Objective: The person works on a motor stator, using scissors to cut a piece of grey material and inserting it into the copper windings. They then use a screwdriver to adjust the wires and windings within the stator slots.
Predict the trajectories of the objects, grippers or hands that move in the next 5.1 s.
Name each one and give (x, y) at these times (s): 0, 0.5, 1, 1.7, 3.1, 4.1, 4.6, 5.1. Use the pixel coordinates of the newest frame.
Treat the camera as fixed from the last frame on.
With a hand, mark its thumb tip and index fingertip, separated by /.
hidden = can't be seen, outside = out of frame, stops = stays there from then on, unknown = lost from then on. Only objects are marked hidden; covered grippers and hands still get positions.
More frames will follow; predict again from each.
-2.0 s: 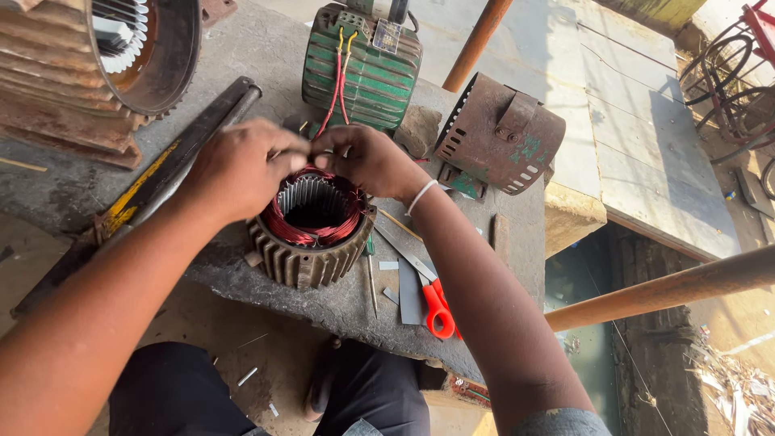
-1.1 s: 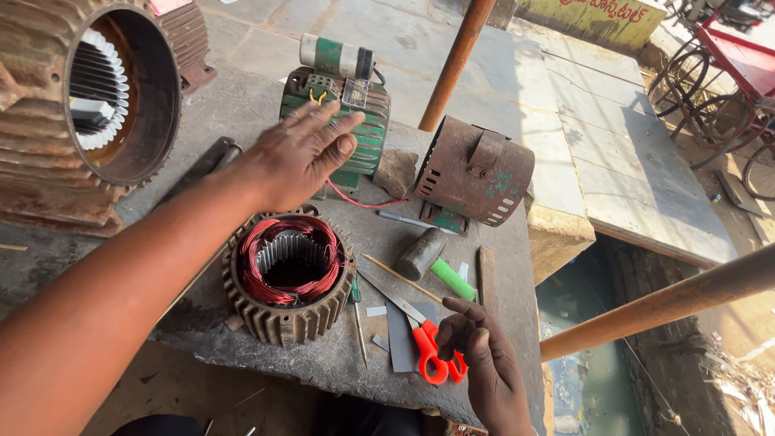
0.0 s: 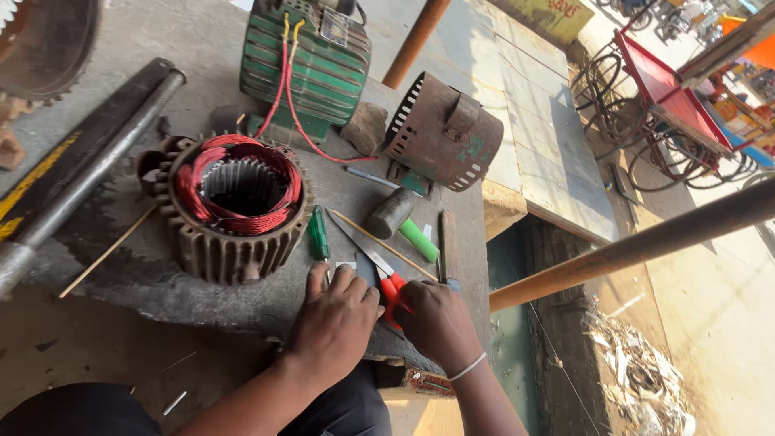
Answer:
motor stator with copper windings: (232, 206) (232, 206) (232, 206) (232, 206) (232, 206) (232, 206) (232, 206) (219, 220)
red-handled scissors: (386, 276) (481, 289) (378, 386) (380, 370) (379, 343) (394, 299) stops
grey insulation sheet: (390, 321) (389, 332) (377, 232) (388, 257) (369, 298) (366, 311) stops
grey insulation strip: hidden hidden hidden hidden hidden (353, 253) (365, 209) (274, 120)
left hand: (371, 313)/(363, 303) (362, 340)/(366, 341) (346, 270)/(350, 226) (363, 290)/(363, 239) (358, 310)/(352, 259) (280, 168)/(316, 114) (239, 176)/(263, 144) (152, 120)/(186, 123)
right hand: (398, 312)/(403, 304) (473, 339)/(461, 312) (390, 408)/(378, 388) (383, 412)/(375, 391) (377, 377)/(368, 374) (354, 242)/(348, 239) (365, 216)/(359, 209) (285, 127)/(285, 124)

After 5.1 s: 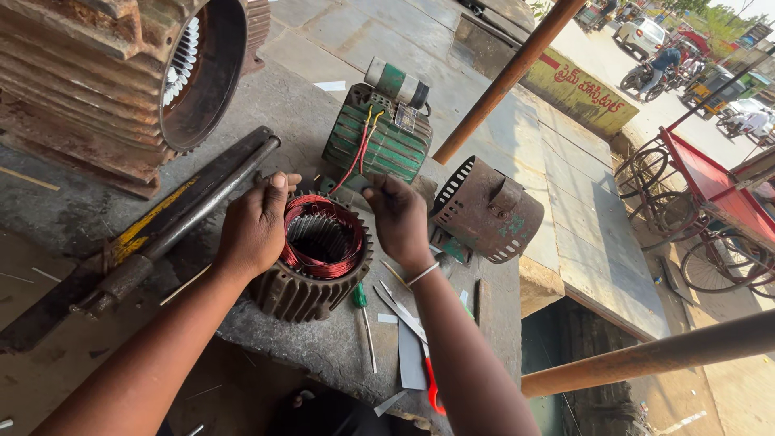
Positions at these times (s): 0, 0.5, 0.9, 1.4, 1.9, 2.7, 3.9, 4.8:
grey insulation strip: (357, 184) (331, 194) (332, 197) (331, 198) (327, 196) (313, 197) (343, 206) (349, 209)
left hand: (278, 178)/(293, 181) (278, 177)/(296, 195) (280, 181)/(296, 197) (318, 203)/(316, 195) (316, 195)/(314, 194) (309, 187)/(307, 183) (311, 193)/(325, 192) (307, 162)/(320, 178)
right hand: (365, 190)/(364, 188) (343, 194)/(336, 186) (345, 202)/(340, 196) (342, 197)/(340, 190) (339, 195)/(334, 190) (322, 201)/(319, 198) (338, 207)/(345, 205) (397, 210)/(390, 189)

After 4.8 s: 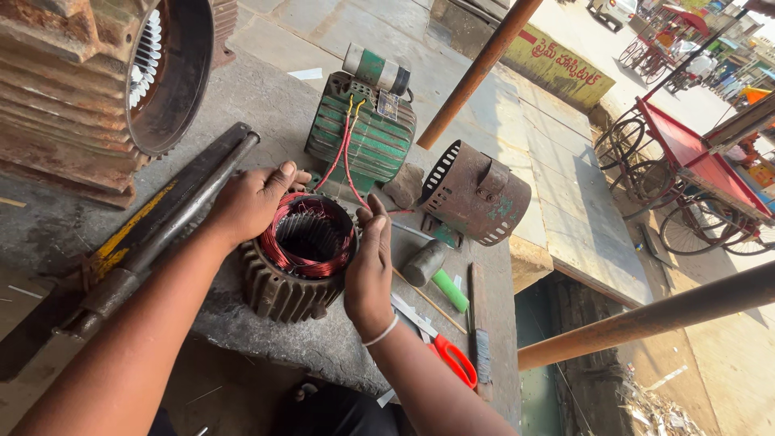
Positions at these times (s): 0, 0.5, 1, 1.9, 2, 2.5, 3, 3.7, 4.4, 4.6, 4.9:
motor stator with copper windings: (300, 254) (317, 255) (323, 259) (320, 248) (319, 248) (320, 247) (320, 247) (320, 247) (316, 262) (322, 257) (321, 254)
left hand: (291, 159)/(306, 174) (318, 202)/(324, 180) (336, 198)/(333, 196) (320, 192)/(299, 184) (320, 192)/(301, 186) (407, 154)/(402, 116) (387, 167)/(377, 154) (378, 141)/(374, 106) (261, 211)/(254, 228) (269, 219)/(264, 225) (270, 215)/(265, 218)
right hand: (389, 205)/(381, 182) (355, 224)/(359, 211) (350, 236)/(352, 219) (328, 197)/(332, 189) (325, 197)/(332, 188) (448, 237)/(430, 228) (453, 277)/(425, 268) (453, 273)/(422, 265) (341, 212)/(343, 210) (337, 211)/(341, 210) (326, 206)/(335, 204)

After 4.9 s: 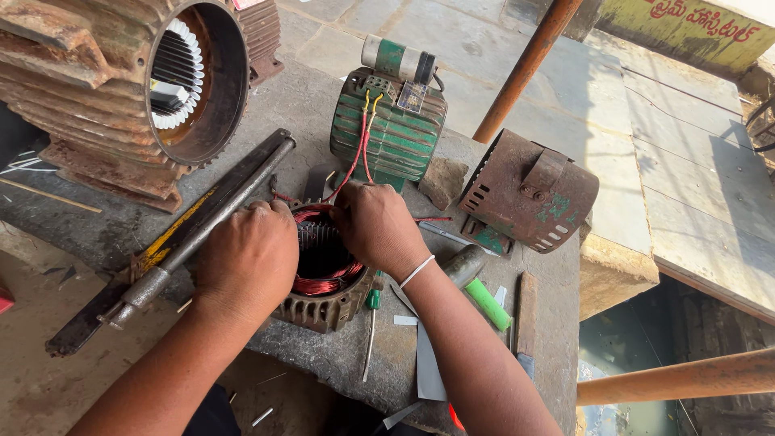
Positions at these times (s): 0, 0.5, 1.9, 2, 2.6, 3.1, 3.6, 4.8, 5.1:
motor stator with copper windings: (318, 265) (315, 273) (269, 263) stops
red-handled scissors: (446, 390) (446, 390) (466, 351) (490, 362) outside (452, 427) (450, 430) (467, 375) (455, 338)
grey insulation sheet: (429, 366) (429, 366) (426, 355) (436, 377) (407, 285) (419, 303) (416, 307) (384, 350) (378, 367)
left hand: (272, 227)/(270, 230) (268, 234)/(266, 232) (438, 400)/(428, 375) (428, 397)/(423, 397) (401, 317)/(408, 288) (414, 335)/(421, 291) (414, 338)/(420, 291) (407, 344)/(407, 295) (395, 350)/(397, 317)
right hand: (330, 214)/(342, 211) (315, 223)/(311, 212) (494, 395)/(500, 384) (513, 404)/(513, 384) outside/(471, 430) outside outside (466, 424)/(460, 398) (484, 375)/(488, 360)

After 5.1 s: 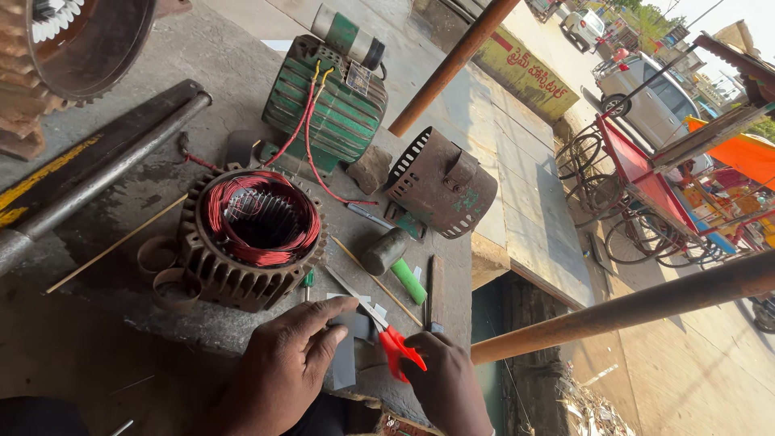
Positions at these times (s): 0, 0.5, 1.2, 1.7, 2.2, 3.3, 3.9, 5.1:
red-handled scissors: (384, 327) (394, 343) stops
grey insulation sheet: (341, 357) (360, 340) stops
grey insulation strip: (358, 326) (321, 244) (327, 174) (285, 189) (287, 189) (292, 199) (280, 204) hidden
left hand: (335, 340)/(340, 306) (323, 340)/(332, 313) (236, 192)/(240, 170) (271, 186)/(264, 182) (271, 186)/(263, 185) (270, 195)/(280, 188) (262, 203)/(275, 193) (257, 47)/(271, 20)
right hand: (406, 360)/(409, 346) (329, 259)/(329, 256) (337, 185)/(335, 175) (301, 196)/(289, 185) (306, 195)/(293, 186) (308, 198)/(307, 192) (294, 210)/(295, 201) (377, 99)/(379, 58)

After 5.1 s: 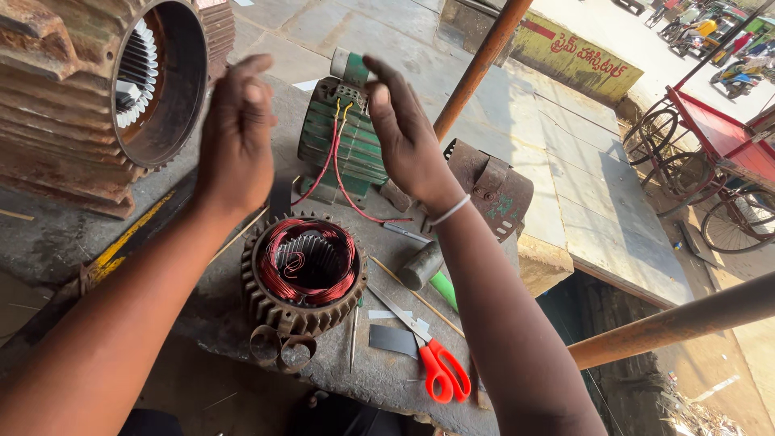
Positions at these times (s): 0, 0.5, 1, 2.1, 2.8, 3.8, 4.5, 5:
red-handled scissors: (425, 343) (425, 343) (425, 343) (425, 343) (424, 327) (380, 273) (394, 262) (438, 284)
left hand: (255, 98)/(271, 72) (158, 129)/(188, 122) (328, 224)/(335, 214) (345, 128)/(353, 100) (332, 227)/(335, 217) (287, 178)/(279, 173) (289, 172)/(279, 168) (382, 153)/(376, 105)
right hand: (364, 117)/(365, 82) (281, 149)/(287, 82) (341, 237)/(346, 232) (427, 260)/(421, 248) (435, 373)/(441, 345) (389, 326)/(402, 283) (403, 302)/(413, 276) (435, 325)/(431, 314)

